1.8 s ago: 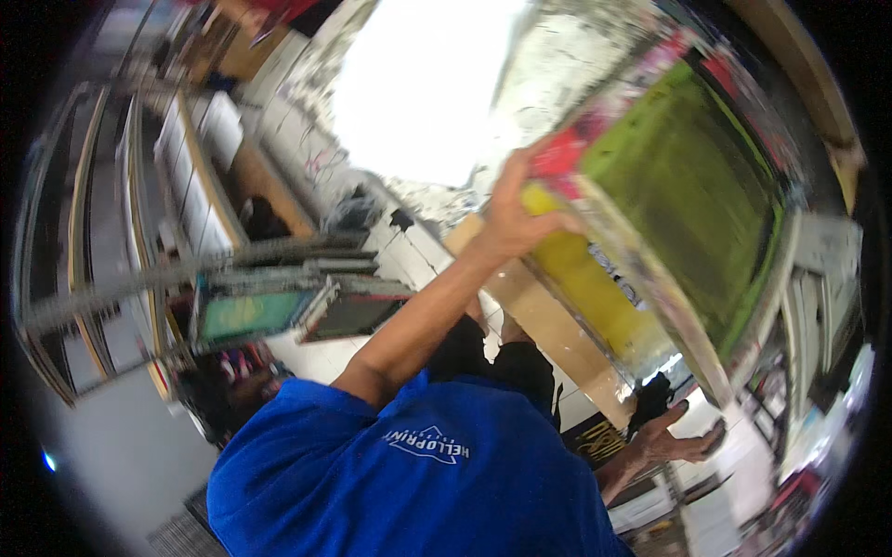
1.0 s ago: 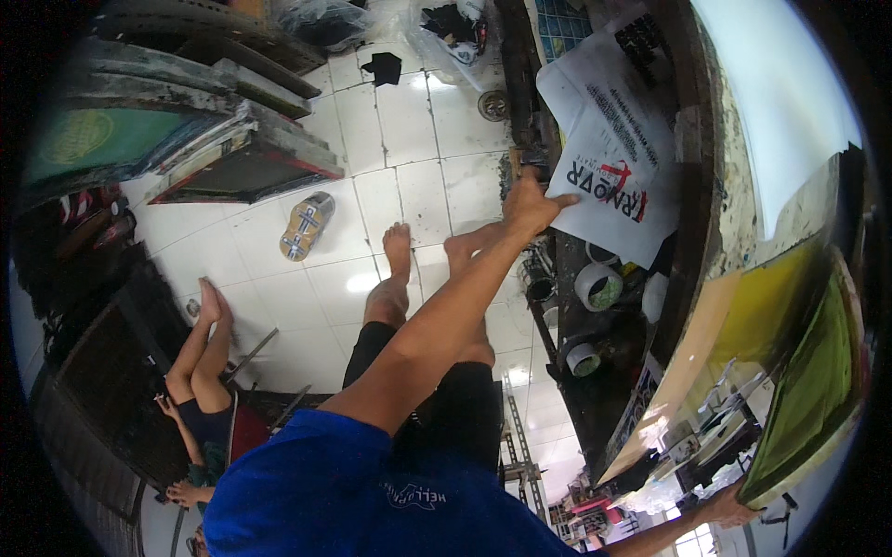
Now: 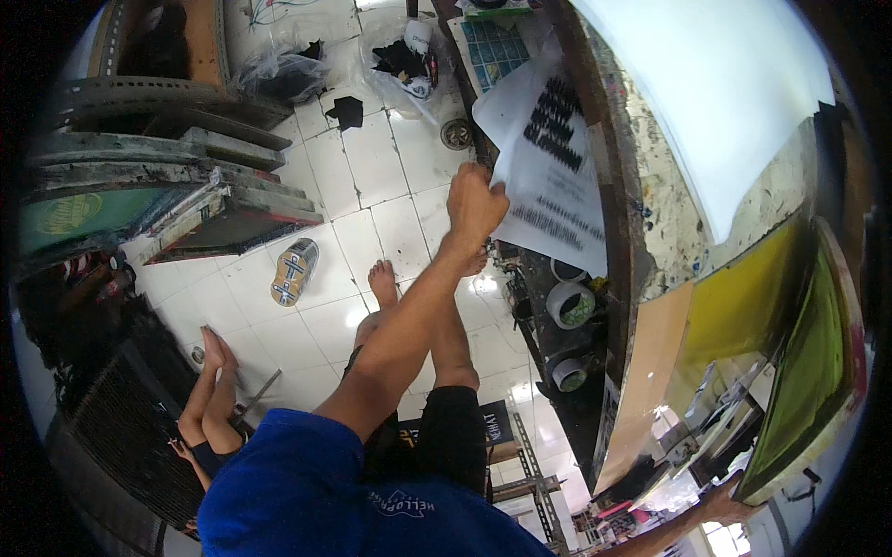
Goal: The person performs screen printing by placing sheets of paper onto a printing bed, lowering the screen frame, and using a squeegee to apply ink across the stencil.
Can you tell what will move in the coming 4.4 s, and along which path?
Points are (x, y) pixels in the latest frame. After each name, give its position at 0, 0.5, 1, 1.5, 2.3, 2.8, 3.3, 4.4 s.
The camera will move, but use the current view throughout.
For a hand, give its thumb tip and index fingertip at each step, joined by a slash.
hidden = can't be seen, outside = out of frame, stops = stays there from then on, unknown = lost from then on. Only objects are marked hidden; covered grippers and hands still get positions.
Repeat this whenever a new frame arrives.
wooden screen printing frame with green mesh: (804, 369) (807, 368) (813, 386) (831, 408) (821, 401) (746, 319) (750, 323) (758, 328)
red ink-stained squeegee: (809, 297) (809, 297) (809, 297) (809, 297) (809, 297) (809, 297) (797, 280) (769, 333)
test sheet with dense black text: (553, 170) (532, 179) hidden hidden (770, 436) stops
left hand: (501, 185)/(484, 180) (469, 192)/(467, 171) unknown
right hand: (746, 469)/(764, 501) (745, 461)/(766, 490) (762, 450)/(789, 472) (779, 465)/(802, 482) (753, 470)/(776, 483) (781, 348)/(811, 357) (790, 286)/(803, 276) (761, 334)/(776, 321)

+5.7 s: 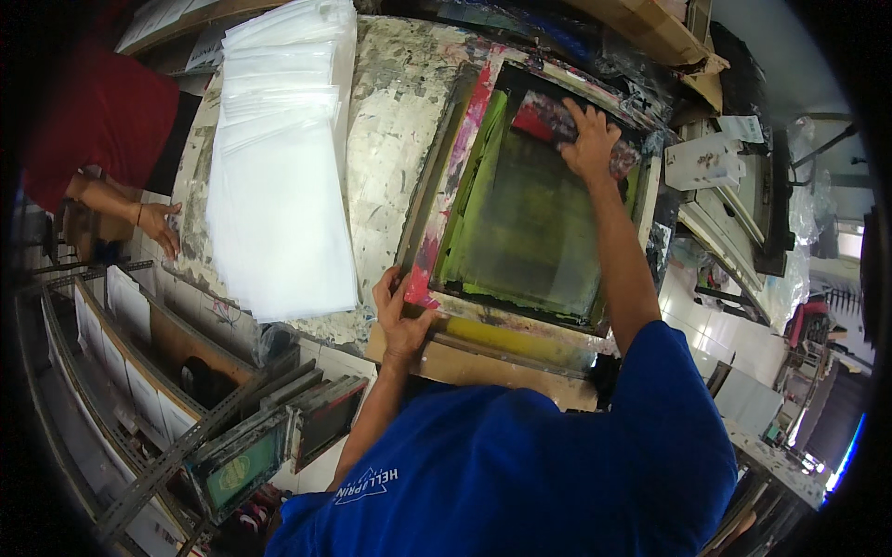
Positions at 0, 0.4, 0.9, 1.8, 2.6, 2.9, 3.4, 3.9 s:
wooden screen printing frame with green mesh: (537, 202) (541, 203) (595, 222) (699, 155) (644, 120) (621, 197) (546, 204) (541, 199)
red ink-stained squeegee: (571, 135) (586, 107) (625, 299) hidden (707, 63) (669, 223) (530, 299) (556, 191)
test sheet with dense black text: (548, 309) (548, 309) (548, 309) (417, 278) (391, 349) hidden hidden hidden
left hand: (437, 307)/(414, 272) (444, 308)/(411, 273) (448, 249)/(392, 213) (334, 341)/(333, 327) (347, 388)/(349, 383) (339, 322)/(299, 300) (446, 301)/(412, 252) (445, 307)/(415, 264)
right hand: (565, 149)/(567, 101) (584, 116)/(588, 80) (610, 283)/(617, 226) (726, 108)/(735, 58) (717, 91)/(724, 49) (650, 211)/(679, 160) (534, 284)/(535, 251) (550, 204)/(552, 157)

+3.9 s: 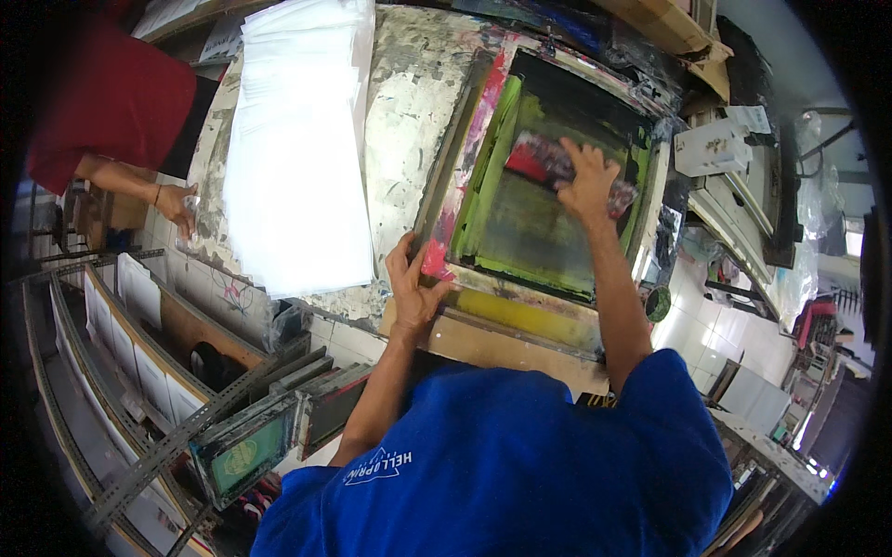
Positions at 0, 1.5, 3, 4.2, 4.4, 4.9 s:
wooden screen printing frame with green mesh: (555, 181) (596, 185) (661, 100) (654, 93) (638, 90) (634, 88)
red ink-stained squeegee: (569, 173) (604, 235) hidden (705, 64) (701, 71) (713, 71)
test sheet with red and black logos: (553, 201) (553, 201) (346, 379) hidden hidden hidden
white sheet: (300, 202) (300, 202) (300, 202) (297, 187) (311, 178) (342, 148)
stack of white sheets: (300, 150) (300, 150) (300, 150) (300, 150) (312, 128) (315, 115)
left hand: (459, 286)/(431, 242) (469, 236)/(411, 189) (352, 420)/(345, 410) (324, 135)/(273, 107) (349, 108)/(303, 84) (354, 69)/(301, 55)
right hand: (563, 187)/(564, 141) (608, 252)/(603, 191) (715, 36)/outside (733, 100)/(726, 41) (743, 122)/(734, 55) (750, 114)/(740, 43)

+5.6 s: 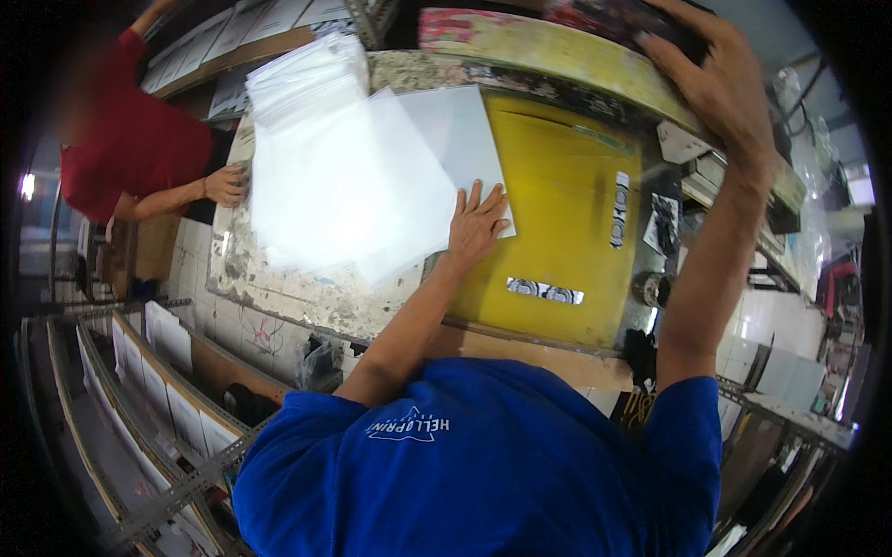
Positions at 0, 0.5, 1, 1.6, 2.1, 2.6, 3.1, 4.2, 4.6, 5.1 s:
wooden screen printing frame with green mesh: (599, 63) (631, 93) (634, 100) (630, 96) (630, 106) (601, 157) (552, 195) (547, 193) (553, 195) (597, 135)
red ink-stained squeegee: (634, 25) hidden hidden hidden hidden (615, 118) (551, 274) (561, 92) (580, 160) (637, 109)
white sheet: (453, 164) (561, 199) (569, 208) (575, 210) (571, 221) stops
left hand: (508, 224)/(506, 197) (586, 270)/(597, 245) (590, 288)/(603, 260) (558, 253)/(548, 209) (476, 208)/(466, 179) (473, 231)/(398, 163) (467, 297)/(445, 254) (466, 306)/(442, 268) (468, 303)/(436, 262) (434, 137)/(399, 111)
right hand: (645, 37)/outside (641, 20)/outside (639, 25)/outside (638, 21)/(629, 1) (650, 28)/(637, 3) (630, 134)/(632, 82) (547, 278)/(539, 238) (561, 89)/(552, 64) (589, 161)/(591, 122) (647, 139)/(637, 72)

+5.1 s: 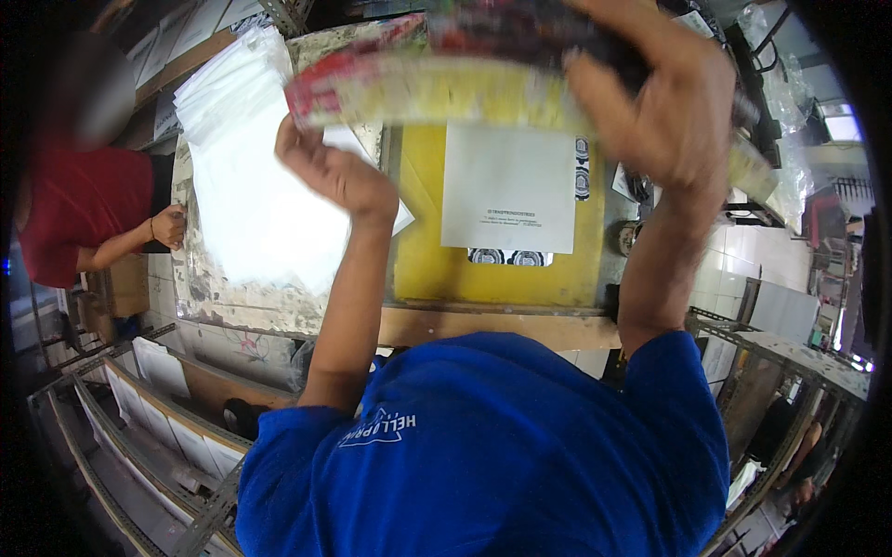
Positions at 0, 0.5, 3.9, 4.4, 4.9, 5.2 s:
wooden screen printing frame with green mesh: (523, 81) outside hidden hidden (593, 42) (493, 128)
red ink-stained squeegee: (564, 39) hidden hidden hidden hidden (519, 103)
white sheet: (509, 181) (505, 166) (100, 68) hidden hidden hidden
white sheet: (334, 209) (334, 209) (504, 160) (506, 163) (511, 164) (497, 224)
left hand: (340, 124)/(300, 105) (449, 82)/(440, 76) (538, 218)/(541, 175) (541, 223)/(545, 178) (509, 195)/(489, 142) (409, 225)/(320, 158)
right hand: (584, 74)/outside outside unknown

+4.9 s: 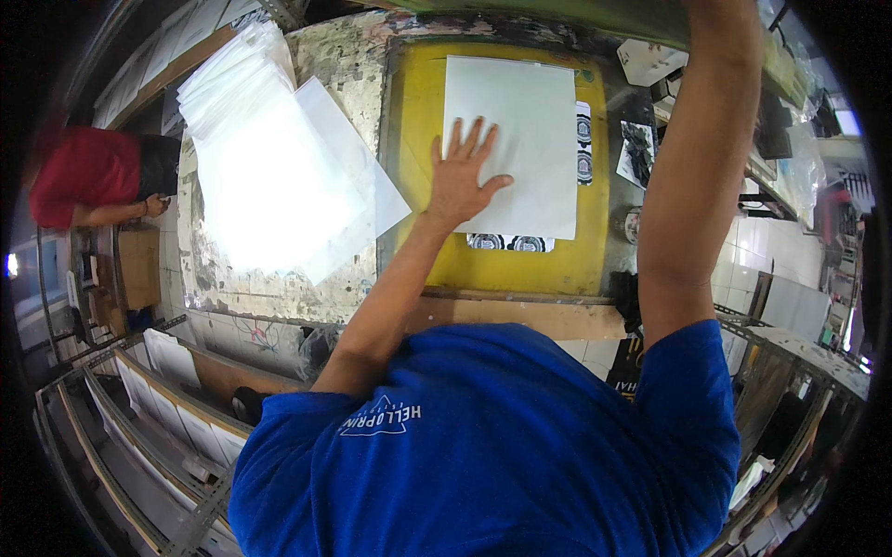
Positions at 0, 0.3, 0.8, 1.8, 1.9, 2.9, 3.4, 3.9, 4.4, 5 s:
wooden screen printing frame with green mesh: (571, 11) (478, 106) (500, 134) (495, 131) (497, 134) outside outside outside outside outside
red ink-stained squeegee: hidden (500, 78) (511, 223) (492, 25) (493, 25) hidden hidden hidden hidden hidden
white sheet: (510, 148) (483, 202) (483, 202) (483, 202) (483, 202) (483, 202) (495, 102) (344, 117) (243, 174) (132, 175)
white sheet: (348, 181) (348, 181) (348, 181) (348, 181) (348, 181) (348, 181) (348, 181) (348, 181) (348, 181) (465, 135)
left hand: (510, 180)/(489, 126) (398, 207)/(315, 144) (426, 264)/(397, 227) (428, 270)/(396, 236) (428, 270)/(396, 236) (431, 59)/(415, 46) (435, 45)/(427, 49) (261, 159)/(269, 161) (215, 226)/(208, 234) (523, 203)/(532, 174)
right hand: outside (543, 108)/(513, 36) (505, 231)/(484, 189) (495, 29)/(479, 3) (498, 29)/(484, 1) outside unknown

